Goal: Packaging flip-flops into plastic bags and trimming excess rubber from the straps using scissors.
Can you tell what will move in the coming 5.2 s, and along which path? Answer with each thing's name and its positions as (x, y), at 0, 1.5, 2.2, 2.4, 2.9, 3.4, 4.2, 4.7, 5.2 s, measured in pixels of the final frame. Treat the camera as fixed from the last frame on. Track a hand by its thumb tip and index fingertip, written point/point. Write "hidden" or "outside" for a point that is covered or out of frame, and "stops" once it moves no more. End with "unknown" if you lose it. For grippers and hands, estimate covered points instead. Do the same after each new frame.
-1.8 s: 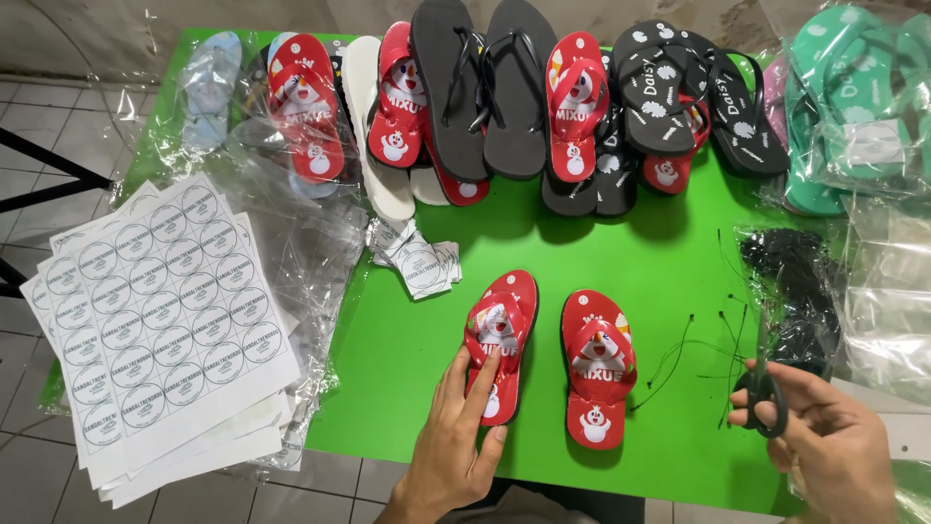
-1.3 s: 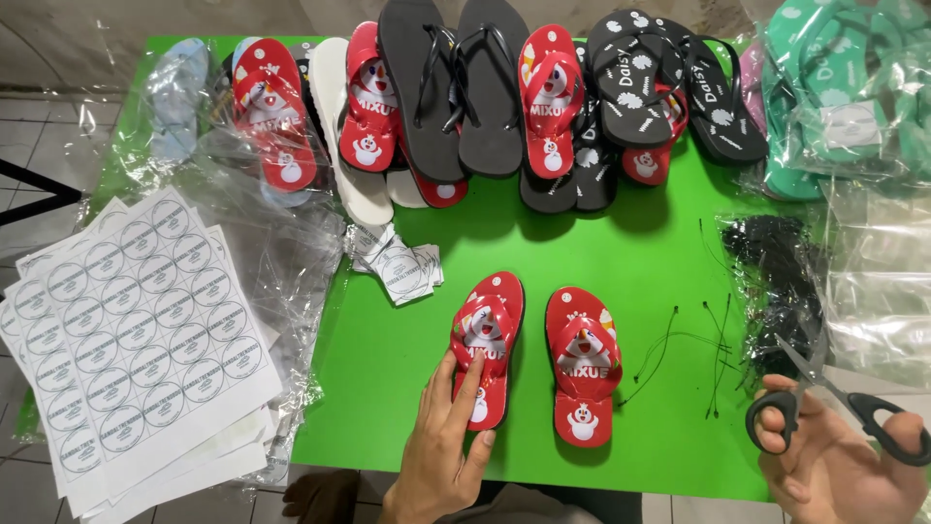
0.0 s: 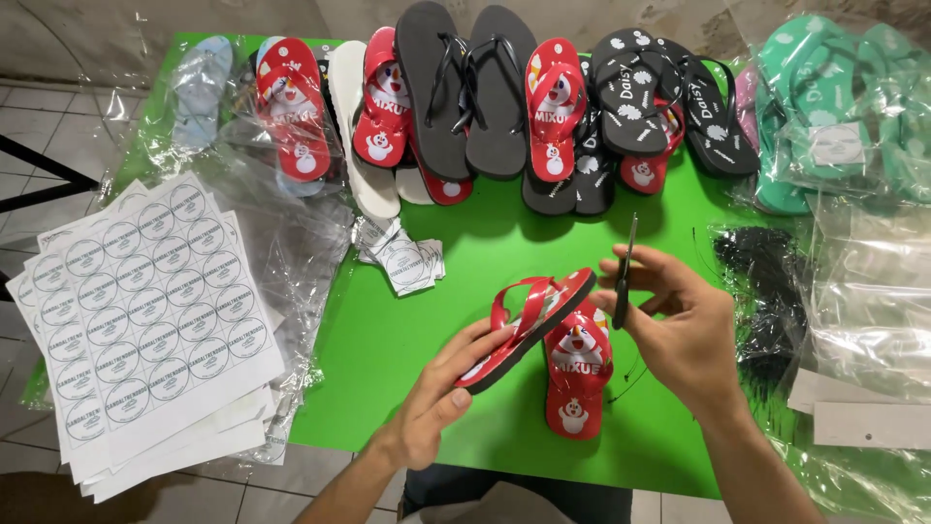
red Mixue flip-flop: (528, 332) (533, 245) (500, 224) (501, 226) (503, 229) stops
black-handled scissors: (626, 274) (602, 306) (583, 317) (576, 320) (575, 322) (577, 318) (571, 319) stops
left hand: (461, 392)/(507, 332) (544, 304)/(537, 272) (512, 277)/(511, 256) (513, 278)/(513, 263) (518, 282)/(521, 277) stops
right hand: (596, 300)/(617, 250) (571, 325)/(592, 289) (562, 337)/(581, 302) (555, 338)/(574, 302) (553, 340)/(573, 303) (556, 340)/(576, 304) (555, 342)/(574, 308) stops

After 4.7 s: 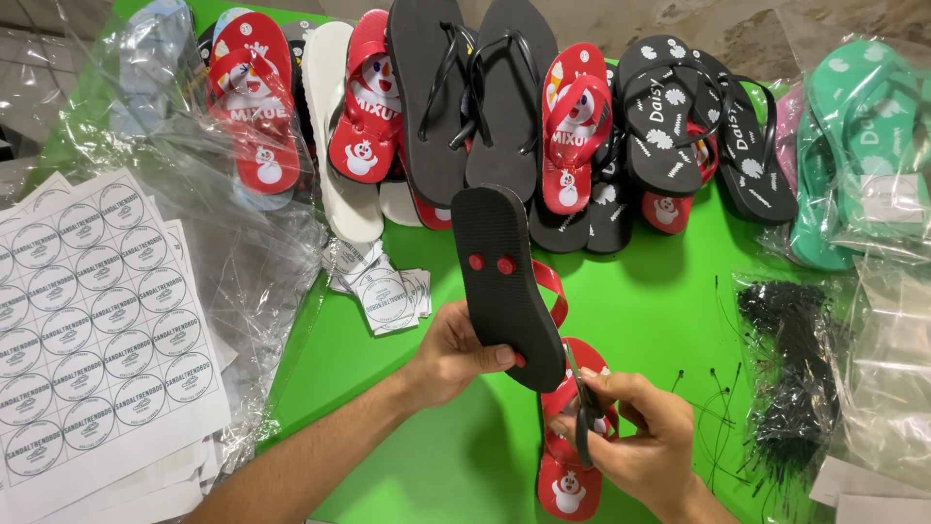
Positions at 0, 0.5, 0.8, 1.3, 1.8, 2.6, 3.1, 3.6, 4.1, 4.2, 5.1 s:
left hand: (516, 357)/(526, 343) (517, 357)/(523, 343) (518, 358)/(525, 343) (515, 354)/(522, 339) (518, 357)/(524, 343) (519, 358)/(527, 340) (516, 356)/(525, 335) (519, 357)/(526, 340) (519, 358)/(540, 325) (520, 358)/(540, 324) (517, 358)/(525, 336)

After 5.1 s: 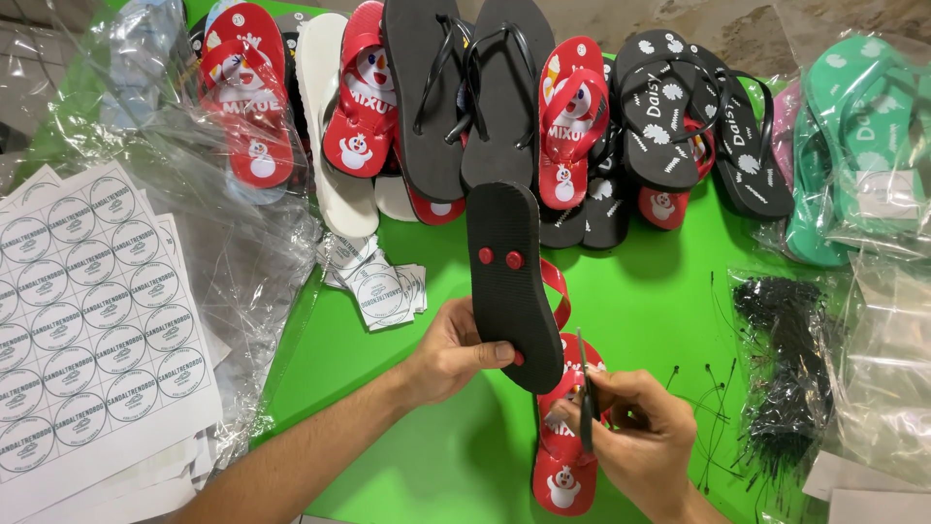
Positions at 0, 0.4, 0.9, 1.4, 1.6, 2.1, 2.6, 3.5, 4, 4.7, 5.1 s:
left hand: (514, 354)/(522, 333) (517, 358)/(537, 322) (517, 358)/(537, 322) (514, 353)/(536, 320) (515, 358)/(528, 331) (513, 353)/(527, 331) (514, 354)/(527, 327) (512, 355)/(531, 322) (512, 354)/(522, 328) (513, 357)/(528, 331) (515, 359)/(531, 329)

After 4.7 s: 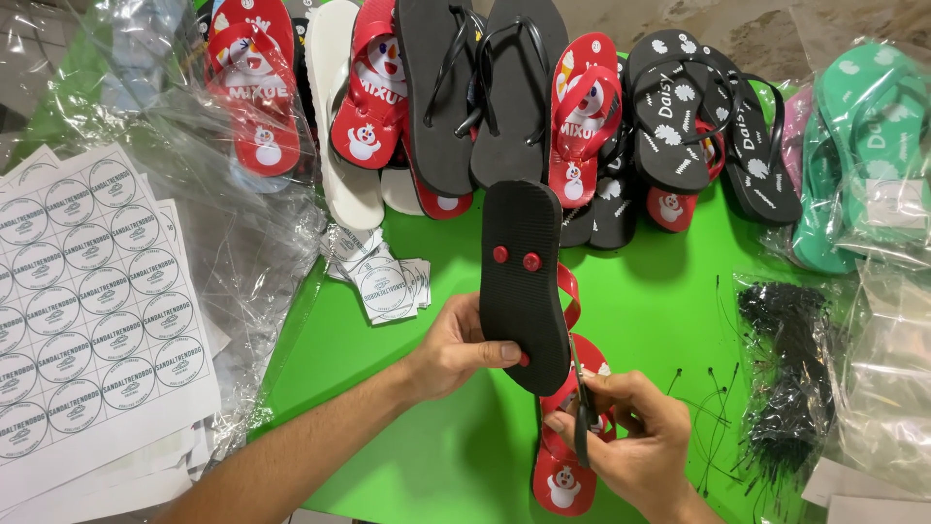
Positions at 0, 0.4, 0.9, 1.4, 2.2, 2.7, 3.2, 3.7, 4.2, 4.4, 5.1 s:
red Mixue flip-flop: (524, 287) (527, 290) (523, 286) (524, 288) (519, 286) (513, 391) (543, 443) (515, 393) (522, 316) (516, 317) (509, 357)
black-handled scissors: (582, 399) (581, 399) (591, 397) (582, 397) (583, 395) (586, 387) (628, 373) (638, 353) (632, 357) (636, 363) (642, 368)
left hand: (520, 356)/(535, 329) (522, 358)/(538, 327) (520, 354)/(533, 328) (522, 354)/(534, 332) (521, 354)/(538, 319) (515, 347)/(520, 335) (542, 426)/(557, 406) (537, 396)/(544, 362) (549, 369)/(561, 341) (546, 368)/(565, 330) (534, 376)/(545, 356)
right hand: (549, 420)/(583, 384) (549, 422)/(587, 390) (558, 421)/(594, 386) (550, 422)/(584, 389) (552, 423)/(585, 387) (557, 408)/(588, 380) (598, 405)/(623, 349) (605, 371)/(628, 336) (594, 375)/(621, 340) (596, 382)/(623, 346) (598, 383)/(632, 351)

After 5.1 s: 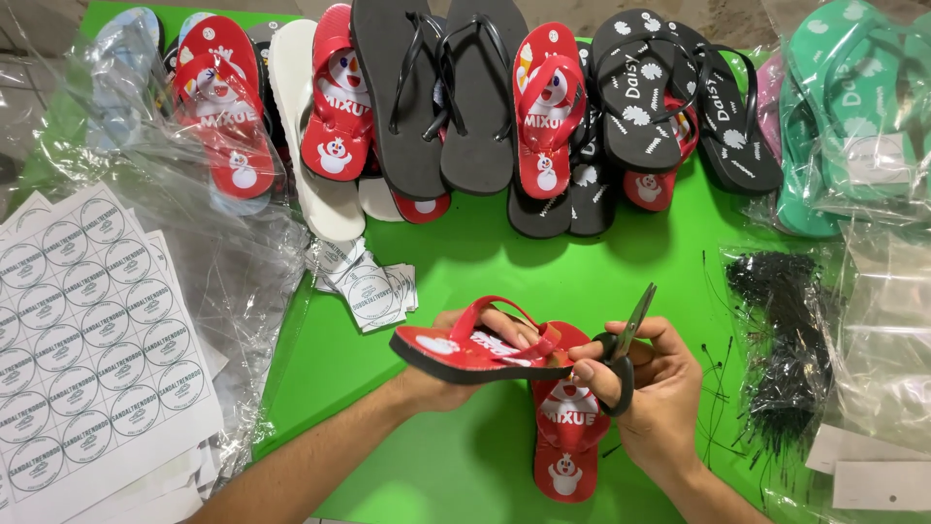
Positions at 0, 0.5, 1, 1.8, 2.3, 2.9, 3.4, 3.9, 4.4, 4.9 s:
red Mixue flip-flop: (487, 351) (482, 382) (492, 409) (495, 347) (506, 331) (512, 330) (506, 334) (516, 341) (513, 344) (492, 321)
black-handled scissors: (621, 349) (623, 361) (622, 341) (589, 370) (602, 355) (611, 349) (607, 346) (628, 325) (624, 321) (585, 342)
left hand: (508, 367)/(521, 346) (505, 378)/(519, 358) (525, 378)/(523, 372) (476, 310)/(490, 320) (461, 335)/(438, 255) (492, 388)/(432, 231) (489, 409)/(514, 292) (482, 380)/(498, 263) (514, 405)/(517, 314) (497, 348)/(509, 297)
right hand: (579, 368)/(611, 333) (577, 370)/(614, 333) (579, 361)/(607, 325) (554, 399)/(575, 358) (567, 383)/(588, 342) (577, 375)/(596, 333) (575, 374)/(590, 332) (600, 346)/(612, 318) (589, 338)/(605, 316) (565, 370)/(570, 338)

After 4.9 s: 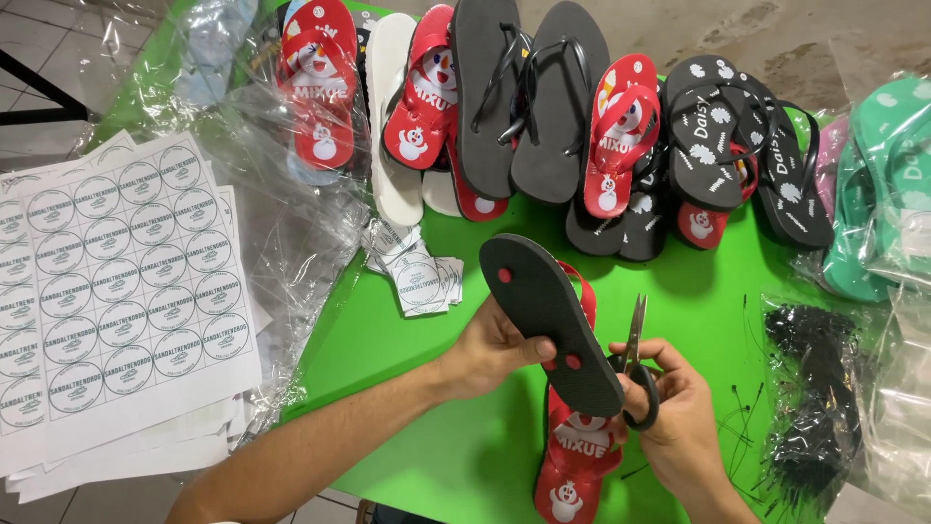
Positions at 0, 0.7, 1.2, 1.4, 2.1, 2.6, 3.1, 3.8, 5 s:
red Mixue flip-flop: (551, 323) (543, 323) (538, 338) (536, 339) (536, 335) (540, 331) (540, 328) (540, 331) (546, 335)
black-handled scissors: (633, 361) (613, 411) (603, 416) (602, 417) (603, 423) (602, 422) (599, 416) (607, 412) (596, 414)
left hand: (555, 349)/(569, 304) (548, 354)/(562, 328) (539, 378)/(555, 335) (537, 378)/(551, 334) (539, 373)/(552, 327) (538, 368)/(557, 332) stops
right hand: (612, 384)/(614, 355) (587, 438)/(611, 392) (581, 442)/(613, 390) (582, 446)/(621, 407) (579, 448)/(618, 415) (574, 442)/(614, 413) (574, 434)/(615, 412) (582, 421)/(604, 381) (595, 413)/(593, 379)

